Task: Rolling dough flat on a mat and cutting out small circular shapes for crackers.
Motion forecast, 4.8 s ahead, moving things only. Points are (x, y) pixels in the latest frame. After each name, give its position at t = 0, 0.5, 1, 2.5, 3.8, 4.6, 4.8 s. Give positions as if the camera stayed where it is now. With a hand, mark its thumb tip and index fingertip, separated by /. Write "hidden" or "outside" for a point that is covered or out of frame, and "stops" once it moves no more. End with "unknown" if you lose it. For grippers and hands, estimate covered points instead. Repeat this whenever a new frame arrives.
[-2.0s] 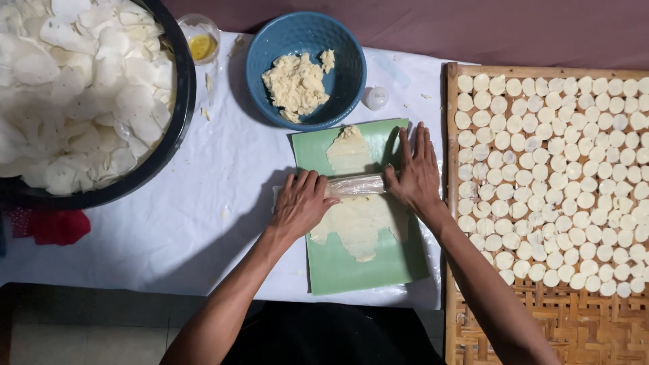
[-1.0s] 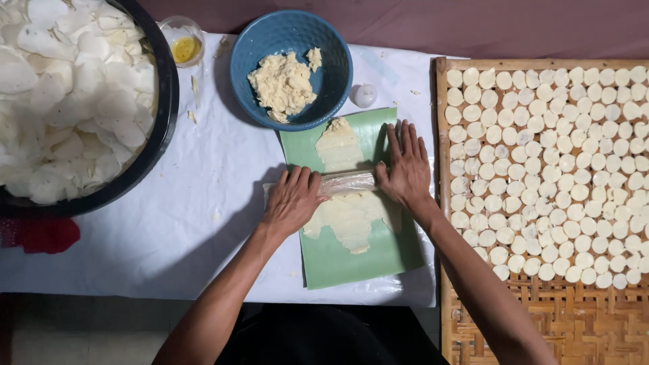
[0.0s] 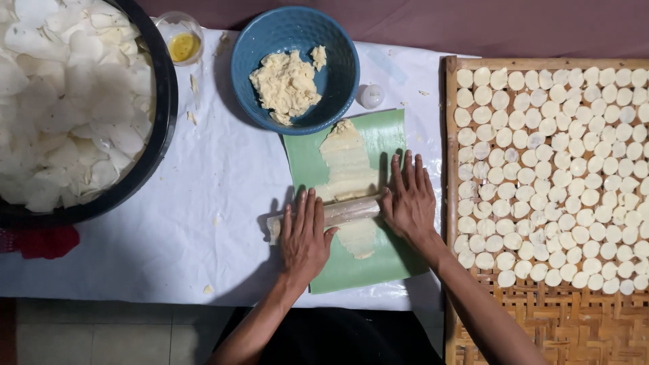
plastic-wrapped rolling pin: (343, 213) (341, 211) (335, 192) (335, 209) (335, 233) (342, 172) (341, 180)
flattened dough sheet: (351, 193) (350, 188) (348, 209) (350, 186) (350, 187) (350, 201) (345, 200)
left hand: (337, 223)/(320, 198) (328, 223)/(323, 200) (328, 202)/(319, 171) (308, 214)/(293, 189) (319, 265)/(303, 237) (308, 156)/(282, 136) (314, 178)/(296, 153)
right hand: (386, 189)/(393, 155) (381, 188)/(400, 152) (375, 188)/(391, 150) (370, 202)/(389, 171) (374, 236)/(393, 203) (367, 141)/(388, 95) (377, 157)/(389, 122)

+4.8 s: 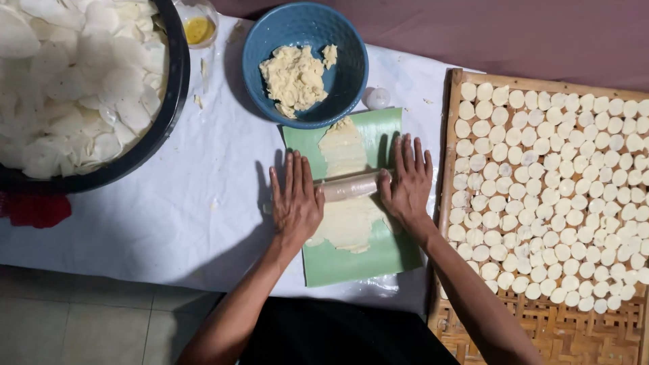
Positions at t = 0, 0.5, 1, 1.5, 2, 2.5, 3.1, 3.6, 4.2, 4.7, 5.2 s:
plastic-wrapped rolling pin: (345, 189) (353, 172) (353, 196) (352, 194) (352, 215) (355, 215) (356, 231) (363, 253) (319, 232) (330, 231) (333, 192)
green mat: (352, 198) (352, 198) (352, 198) (352, 198) (352, 198) (352, 198) (352, 198) (360, 197) (349, 220) (342, 235) (342, 235)
flattened dough sheet: (347, 208) (352, 201) (353, 216) (344, 212) (354, 188) (356, 187) (357, 187) (353, 192) (348, 227) (339, 243) (339, 234)
left hand: (319, 183)/(305, 158) (324, 158)/(306, 126) (326, 211)/(323, 189) (322, 169)/(311, 157) (323, 217)/(311, 189) (332, 217)/(316, 190) (333, 208)/(311, 180) (329, 273)/(325, 248) (280, 269)/(269, 247) (319, 257)/(323, 226) (324, 168)/(282, 146)
right hand: (381, 170)/(396, 137) (380, 142)/(408, 113) (393, 182)/(404, 157) (387, 154)/(412, 129) (384, 203)/(406, 171) (389, 203)/(408, 171) (386, 197)/(405, 169) (411, 178)/(426, 165) (420, 156)/(421, 152) (378, 211)/(387, 182) (347, 138)/(377, 108)

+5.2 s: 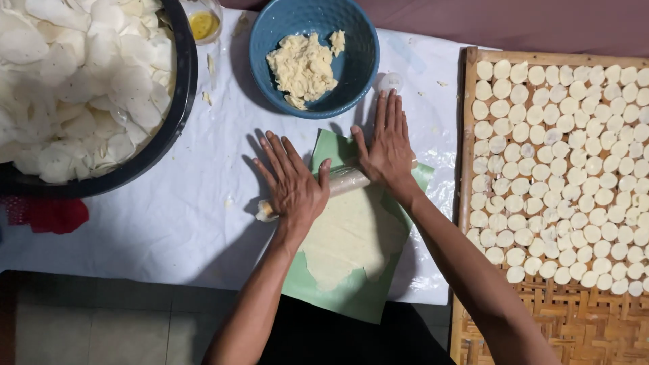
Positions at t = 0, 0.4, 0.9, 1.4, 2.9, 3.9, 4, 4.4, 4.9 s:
plastic-wrapped rolling pin: (339, 184) (339, 193) (340, 202) (331, 174) (346, 199) (340, 220) (341, 210) (343, 217) (347, 202)
green mat: (352, 226) (352, 226) (348, 223) (314, 194) (292, 194) stops
flattened dough sheet: (347, 226) (348, 226) (352, 219) (323, 195) (282, 191) (292, 187) (287, 182) (293, 177) (292, 184)
left hand: (328, 159)/(284, 139) (341, 180)/(305, 154) (331, 215)/(326, 187) (320, 187)/(313, 165) (338, 194)/(325, 168) (342, 244)/(334, 215) (334, 206)/(323, 183) (334, 222)/(320, 193) (338, 187)/(310, 155)
right hand: (351, 127)/(381, 93) (363, 153)/(390, 118) (410, 152)/(407, 151) (405, 202)/(404, 201) (384, 178)/(407, 150) (386, 216)/(405, 188) (386, 194)/(406, 167) (380, 211)/(403, 182) (381, 175)/(399, 147)

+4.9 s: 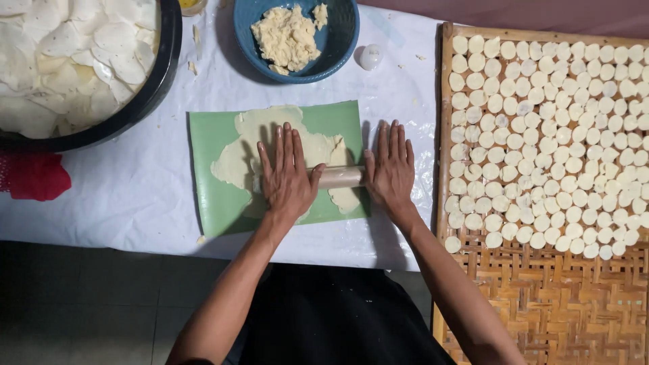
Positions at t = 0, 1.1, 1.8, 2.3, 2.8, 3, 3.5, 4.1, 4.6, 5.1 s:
plastic-wrapped rolling pin: (334, 177) (331, 190) (326, 181) (333, 138) (344, 167) (344, 179) (334, 157) (332, 146) (333, 163) (336, 193)
green mat: (279, 168) (279, 168) (279, 168) (279, 168) (295, 171) (300, 174) (293, 159) stops
flattened dough sheet: (279, 160) (276, 156) (274, 162) (293, 157) (298, 156) (302, 156) (291, 168) (288, 166) (292, 156) (294, 155)
left hand: (324, 163)/(296, 131) (329, 201)/(304, 166) (330, 190)/(307, 161) (326, 115)/(279, 96) (337, 173)/(311, 146) (332, 192)/(319, 164) (326, 137)/(305, 118) (331, 165)/(318, 130) (328, 204)/(311, 173) (302, 221)/(283, 190)
right hand: (366, 150)/(383, 123) (360, 187)/(372, 159) (348, 182)/(365, 150) (348, 114)/(355, 80) (349, 117)/(345, 87) (360, 128)/(352, 116) (357, 148)/(366, 120) (363, 122)/(375, 99) (359, 171)/(364, 147) (349, 215)/(361, 185)

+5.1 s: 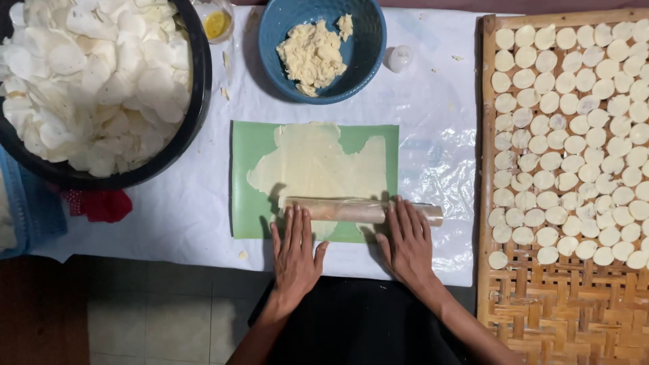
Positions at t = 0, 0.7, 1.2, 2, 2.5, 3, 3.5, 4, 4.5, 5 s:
plastic-wrapped rolling pin: (361, 211) (357, 183) (347, 155) (347, 146) (355, 145) (356, 157) (350, 159) (355, 167) (357, 176) (361, 203)
green mat: (315, 182) (322, 173) (312, 169) stops
flattened dough sheet: (317, 176) (322, 164) (319, 166) (319, 166) (319, 166) (319, 166) (320, 163) (321, 167) (318, 161) (314, 168)
small lump of dough: (345, 26) (345, 26) (326, 8) (354, 172) (356, 175) (359, 184) (349, 200) (349, 200) (349, 200) hidden
left hand: (328, 239)/(308, 211) (327, 196)/(317, 175) (326, 171)/(309, 152) (328, 169)/(306, 152) (321, 171)/(311, 148) (324, 176)/(324, 153) (324, 146)/(310, 125) (332, 151)/(306, 128) (342, 173)/(315, 148) (352, 238)/(326, 207)
right hand: (376, 232)/(387, 202) (395, 144)/(398, 133) (337, 18)/(326, 14) (357, 183)/(351, 168) (356, 178)/(357, 164) (355, 186)/(351, 178) (363, 117)/(384, 90) (362, 128)/(383, 95) (363, 151)/(381, 116) (378, 213)/(390, 181)

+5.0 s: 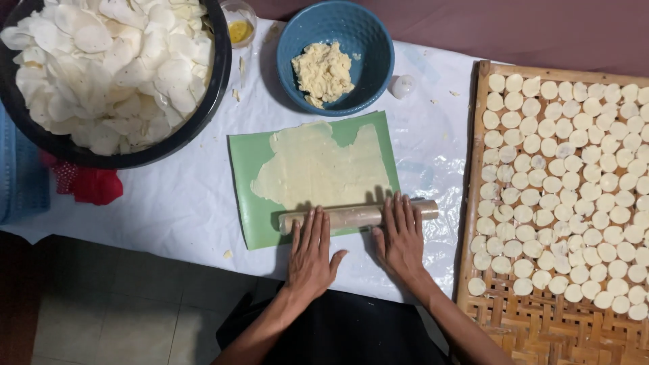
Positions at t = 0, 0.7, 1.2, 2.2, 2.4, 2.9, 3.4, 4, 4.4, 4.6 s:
plastic-wrapped rolling pin: (359, 216) (362, 210) (362, 217) (355, 179) (350, 178) (355, 182) (353, 187) (355, 184) (357, 183) (350, 187)
flattened dough sheet: (320, 174) (327, 169) (327, 171) (313, 155) (313, 155) (313, 155) (313, 155) (313, 155) (314, 158) (314, 168)
small pinch of dough: hidden hidden hidden hidden hidden (327, 39) (322, 101) (331, 118) (343, 134) (343, 134)
left hand: (346, 250)/(325, 215) (350, 244)/(333, 214) (346, 262)/(332, 231) (350, 178)/(323, 151) (349, 176)/(324, 151) (356, 184)/(328, 156) (355, 189)/(328, 163) (355, 191)/(329, 163) (342, 197)/(334, 171) (337, 203)/(328, 179)
right hand: (375, 227)/(389, 198) (377, 226)/(392, 199) (386, 238)/(393, 212) (338, 79)/(339, 54) (327, 65)/(333, 53) (333, 64)/(333, 66) (341, 139)/(341, 132) (347, 139)/(344, 133) (351, 127)/(346, 111) (360, 135)/(349, 127)

